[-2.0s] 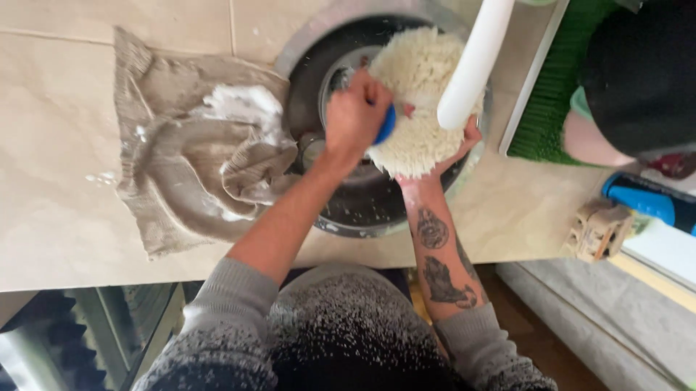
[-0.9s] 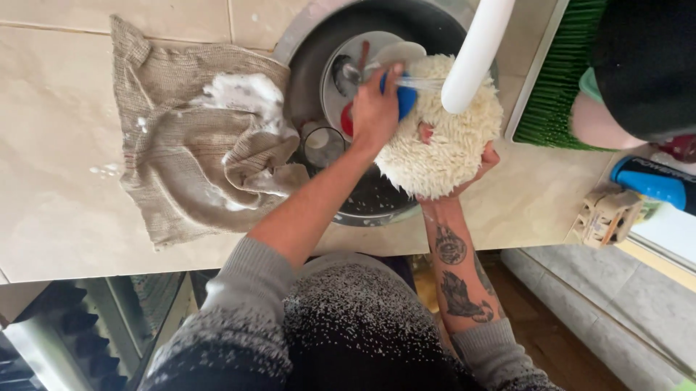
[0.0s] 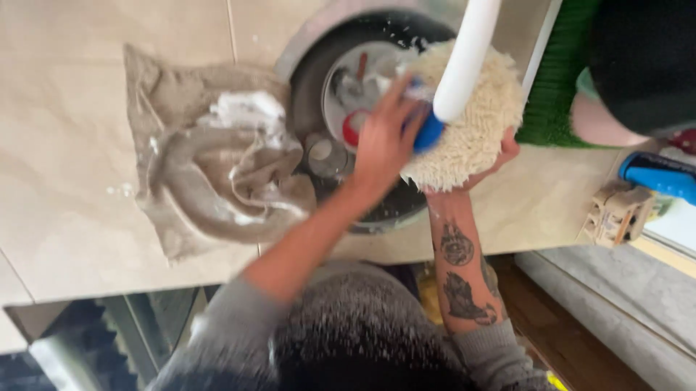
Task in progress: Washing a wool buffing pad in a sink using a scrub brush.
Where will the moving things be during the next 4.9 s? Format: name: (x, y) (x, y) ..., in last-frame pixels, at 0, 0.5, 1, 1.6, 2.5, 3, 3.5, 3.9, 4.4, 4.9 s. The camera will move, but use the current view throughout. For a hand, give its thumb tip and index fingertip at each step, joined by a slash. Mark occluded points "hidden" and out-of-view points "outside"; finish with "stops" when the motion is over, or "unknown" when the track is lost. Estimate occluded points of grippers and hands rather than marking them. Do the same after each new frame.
cream wool buffing pad: (459, 116) (459, 131) (462, 128) (468, 124) (471, 120) (451, 132) (471, 108) (464, 114) (471, 95) (477, 113)
blue oval scrub brush: (424, 119) (431, 118) (426, 122) (401, 64) (416, 136) (424, 81) (413, 125) (410, 78) (423, 135) (422, 80)
left hand: (421, 116)/(420, 102) (432, 98)/(428, 80) (436, 83)/(428, 90) (407, 77)/(407, 46) (422, 164)/(443, 132) (430, 103)/(432, 64) (433, 128)/(431, 94) (424, 102)/(422, 66) (438, 146)/(437, 112) (432, 107)/(430, 81)
right hand: (514, 131)/(481, 86) (509, 135)/(477, 93) (510, 138)/(483, 96) (531, 126)/(498, 81) (518, 130)/(493, 87) (499, 138)/(473, 101) (513, 124)/(504, 90) (504, 130)/(497, 110) (522, 116)/(504, 83) (527, 146)/(504, 92)

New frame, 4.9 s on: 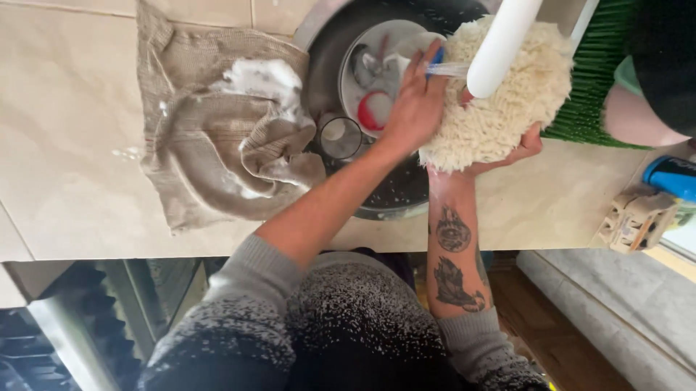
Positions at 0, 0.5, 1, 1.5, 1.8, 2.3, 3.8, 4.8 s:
cream wool buffing pad: (492, 98) (480, 96) (437, 128) (443, 111) (442, 113) (448, 110) (450, 91) (447, 75)
blue oval scrub brush: (434, 61) (399, 56) (413, 106) (430, 84) (424, 95) (421, 111) (405, 76) (430, 100)
left hand: (444, 90)/(442, 62) (420, 54)/(420, 29) (423, 145)/(437, 110) (434, 100)/(436, 64) (417, 123)/(434, 88) (418, 133)/(435, 86) (437, 100)/(426, 56) (465, 96)/(444, 49)
right hand: (543, 133)/(520, 75) (509, 147)/(542, 107) (484, 119)/(453, 97) (473, 125)/(451, 102) (462, 122)/(461, 102) (466, 122)/(473, 100) (476, 101)/(466, 84) (478, 104)/(462, 81)

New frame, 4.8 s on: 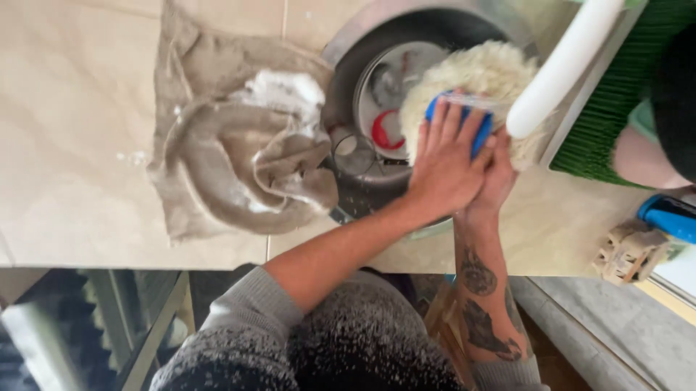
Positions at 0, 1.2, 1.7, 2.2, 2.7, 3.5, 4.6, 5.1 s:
cream wool buffing pad: (474, 100) (427, 116) (465, 83) (462, 121) (474, 142) (461, 153) (447, 149) (468, 138)
blue oval scrub brush: (459, 124) (460, 146) (469, 149) (341, 142) (267, 154) stops
left hand: (489, 122)/(472, 74) (483, 156)/(480, 119) (471, 152)/(474, 116) (350, 130)/(341, 107) (481, 113)/(473, 69) (467, 78)/(471, 57) (423, 78)/(434, 88) (469, 102)/(451, 69)
right hand: (505, 132)/(487, 107) (494, 131)/(484, 104) (504, 115)/(481, 99) (501, 135)/(482, 111) (489, 144)/(495, 125) (503, 120)/(476, 110) (470, 160)/(471, 139) (527, 145)/(488, 112)

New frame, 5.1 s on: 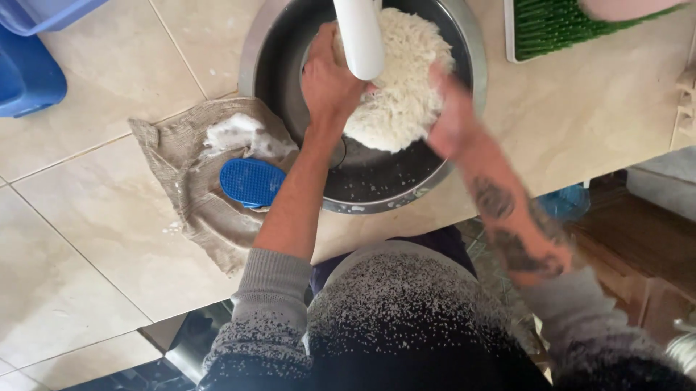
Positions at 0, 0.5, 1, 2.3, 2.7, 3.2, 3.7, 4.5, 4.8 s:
cream wool buffing pad: (391, 80) (389, 96) (393, 100) (393, 77) (397, 102) (372, 112) (404, 128) (413, 165) (399, 175)
left hand: (376, 48)/(351, 28) (339, 57)/(323, 41) (373, 61)/(358, 47) (329, 51)/(353, 53) (377, 49)/(362, 54) (302, 79)/(328, 76) (277, 94)/(297, 76) (327, 185)/(351, 148) (329, 224)/(333, 186)
right hand: (430, 59)/(392, 47) (403, 79)/(395, 65) (393, 63)/(381, 68) (415, 91)/(411, 69) (409, 99)/(405, 74) (438, 103)/(429, 115) (516, 114)/(519, 116) (538, 115)/(512, 115) (499, 111)/(475, 106)

